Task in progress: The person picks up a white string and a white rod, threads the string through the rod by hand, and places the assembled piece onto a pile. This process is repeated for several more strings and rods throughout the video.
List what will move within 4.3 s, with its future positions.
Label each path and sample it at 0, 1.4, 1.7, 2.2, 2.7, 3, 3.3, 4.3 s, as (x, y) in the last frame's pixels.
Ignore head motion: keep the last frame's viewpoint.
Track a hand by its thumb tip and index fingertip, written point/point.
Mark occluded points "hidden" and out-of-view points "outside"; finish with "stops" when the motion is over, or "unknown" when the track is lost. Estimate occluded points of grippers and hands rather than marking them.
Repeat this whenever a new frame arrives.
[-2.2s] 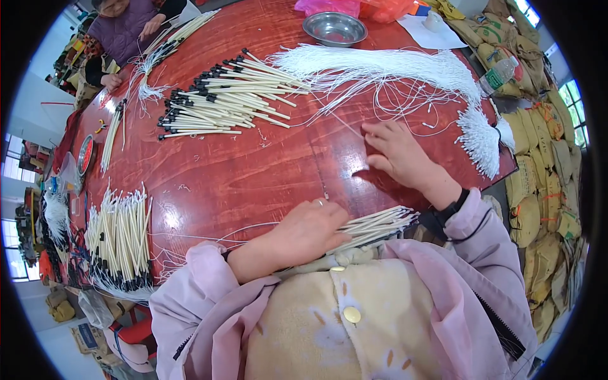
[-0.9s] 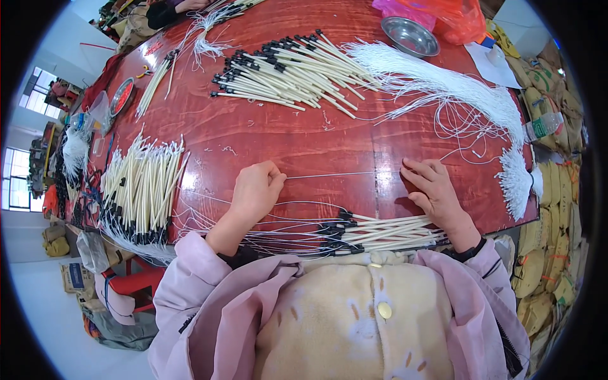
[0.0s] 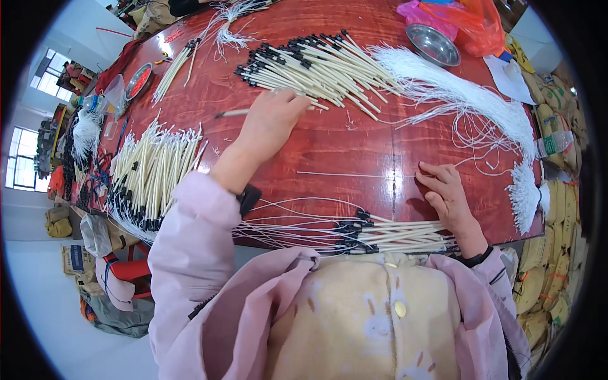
white string: (399, 176) (386, 168) (398, 166) (432, 162) (290, 208) hidden hidden hidden
white rod with black tip: (264, 110) (309, 166) (332, 161) (349, 173) (397, 225) (397, 225) (397, 225) hidden
white string: hidden hidden hidden hidden hidden (439, 108) (434, 131) (406, 169)
left hand: (298, 113)/(302, 107) (344, 172)/(346, 169) (357, 166)/(355, 153) (248, 162)/(244, 162) (219, 186)/(212, 167) (386, 123)/(384, 119) (369, 167)/(371, 161) (300, 166)/(290, 169)
right hand: (424, 196)/(420, 176) (399, 204)/(398, 171) (394, 193)/(398, 150) (394, 176)/(397, 175) (426, 227)/(429, 206) (416, 210)/(421, 181) (422, 204)/(427, 175) (422, 199)/(425, 167)

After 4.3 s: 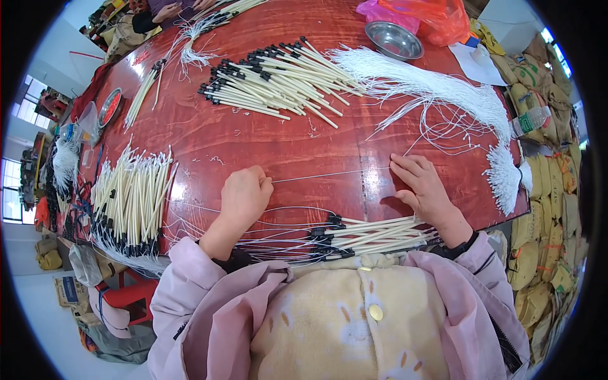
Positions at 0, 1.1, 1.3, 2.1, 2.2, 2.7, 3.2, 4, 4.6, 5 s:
white string: (375, 169) (365, 171) (365, 171) (366, 169) (364, 164) (370, 161) (367, 170) (249, 218) hidden hidden
white rod with black tip: (247, 108) (218, 185) (211, 202) (233, 192) (260, 183) (313, 172) (322, 174) (368, 226) hidden hidden
white string: hidden hidden hidden hidden hidden hidden hidden hidden (405, 116) (387, 154)
left hand: (268, 178)/(260, 182) (242, 181)/(244, 169) (232, 197)/(234, 188) (257, 188)/(260, 178) (284, 183)/(288, 175) (282, 182)/(272, 165) (257, 192)/(256, 189) (181, 216)/(172, 201) (361, 146)/(359, 139) (283, 198)/(284, 192)
right hand: (395, 197)/(395, 165) (401, 186)/(396, 164) (400, 186)/(396, 164) (395, 193)/(394, 165) (387, 198)/(387, 164) (367, 176)/(365, 145) (369, 172)/(372, 171) (407, 221)/(407, 207) (450, 158)/(459, 136) (405, 175)/(407, 139)

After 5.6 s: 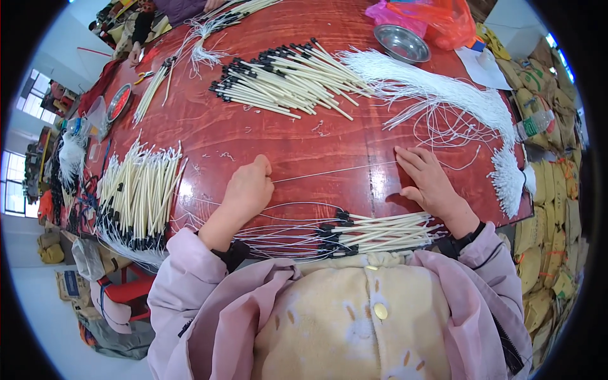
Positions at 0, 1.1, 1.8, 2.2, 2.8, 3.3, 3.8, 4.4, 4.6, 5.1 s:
white string: (380, 164) (373, 164) (371, 164) (372, 163) (386, 158) (411, 157) (261, 212) hidden hidden hidden
white rod with black tip: (258, 106) (218, 158) (218, 199) (226, 187) (321, 164) (329, 173) (373, 220) hidden hidden hidden
white string: hidden hidden hidden hidden hidden hidden hidden (418, 127) (394, 136) (387, 137)
left hand: (268, 177)/(263, 169) (256, 133)/(253, 129) (251, 182)/(250, 180) (266, 177)/(265, 173) (329, 176)/(324, 166) (248, 174)/(244, 171) (203, 201)/(199, 187) (360, 143)/(358, 140) (312, 173)/(311, 169) (299, 186)/(293, 176)
right hand: (397, 196)/(400, 156) (401, 186)/(400, 155) (399, 185)/(401, 156) (399, 186)/(401, 155) (384, 179)/(388, 142) (374, 174)/(378, 172) (408, 227)/(413, 205) (408, 202)/(410, 176) (405, 199)/(407, 172) (382, 166)/(380, 137)

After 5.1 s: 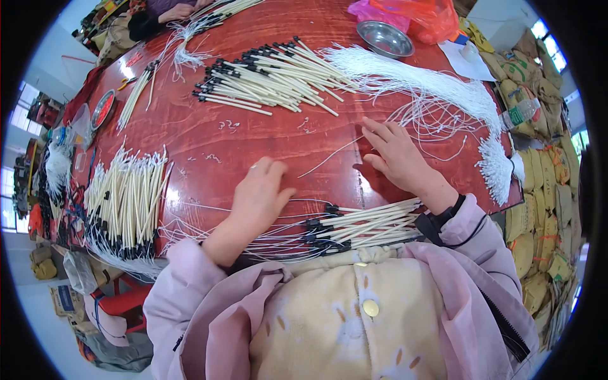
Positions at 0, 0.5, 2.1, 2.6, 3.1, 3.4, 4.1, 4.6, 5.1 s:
white string: (372, 131) (355, 164) (352, 167) (354, 167) (360, 136) (352, 153) (229, 211) hidden hidden
white rod with black tip: hidden (235, 105) (195, 211) (201, 205) (292, 161) (294, 161) (339, 203) hidden hidden
white string: hidden hidden hidden hidden hidden hidden (431, 127) (431, 127) (386, 130)
left hand: (286, 185)/(280, 174) (269, 187)/(266, 182) (232, 191)/(228, 188) (239, 187)/(237, 184) (341, 171)/(343, 162) (258, 174)/(243, 168) (127, 222)/(121, 221) (381, 175)/(378, 162) (278, 180)/(277, 177)
right hand: (369, 160)/(366, 131) (369, 188)/(365, 158) (384, 178)/(380, 160) (384, 179)/(380, 159) (356, 188)/(353, 153) (355, 170)/(351, 140) (393, 199)/(398, 196) (423, 174)/(421, 158) (398, 172)/(396, 149)

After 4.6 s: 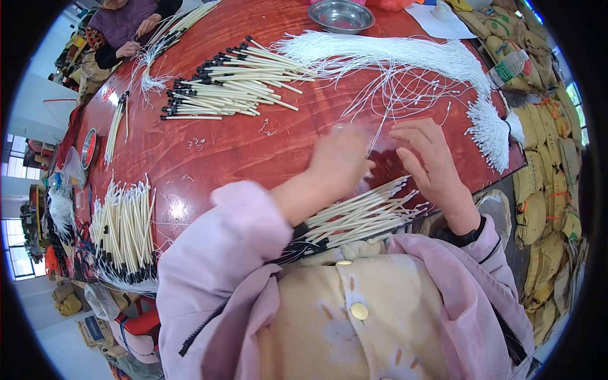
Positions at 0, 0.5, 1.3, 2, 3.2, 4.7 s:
white string: (388, 109) (334, 121) (286, 127) (287, 149) (300, 150) (300, 148)
white rod with black tip: hidden hidden hidden (193, 116) (179, 206) (194, 206)
left hand: (360, 162)/(354, 149) (253, 186)/(251, 183) (217, 190)/(219, 187) (221, 177)/(220, 172) (196, 184)/(195, 179) (214, 185)/(213, 180)
right hand: (402, 156)/(397, 139) (374, 157)/(367, 133) (339, 160)/(335, 115) (350, 178)/(350, 130) (348, 170)/(348, 128) (349, 167)/(348, 130)

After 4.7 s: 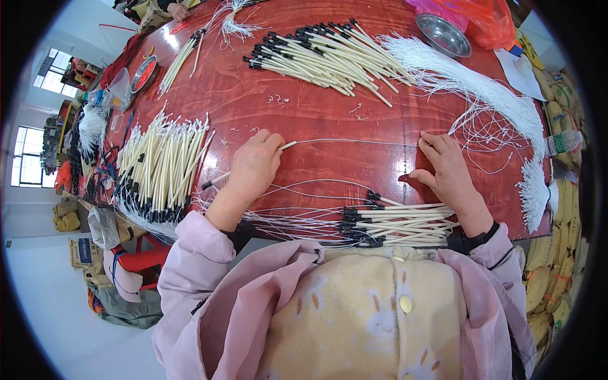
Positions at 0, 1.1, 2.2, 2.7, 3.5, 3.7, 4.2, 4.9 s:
white string: (399, 144) (435, 136) hidden hidden hidden hidden hidden hidden
white rod with black tip: (249, 164) (344, 148) (417, 207) (417, 207) hidden hidden hidden hidden
white string: hidden hidden (441, 131) (464, 139) (412, 140) (406, 147) (407, 153) (402, 154)
left hand: (279, 150)/(280, 144) (291, 158)/(284, 156) (403, 193)/(410, 176) (444, 153)/(437, 142) (321, 172)/(319, 167) (317, 168)/(315, 165) (310, 148)/(304, 139) (358, 87)/(365, 83)
right hand: (414, 176)/(423, 143) (391, 148)/(393, 145) (462, 158)/(457, 149) (475, 133)/(473, 113) (422, 166)/(420, 131) (416, 174)/(418, 136) (416, 195)/(423, 148) (418, 193)/(422, 149)

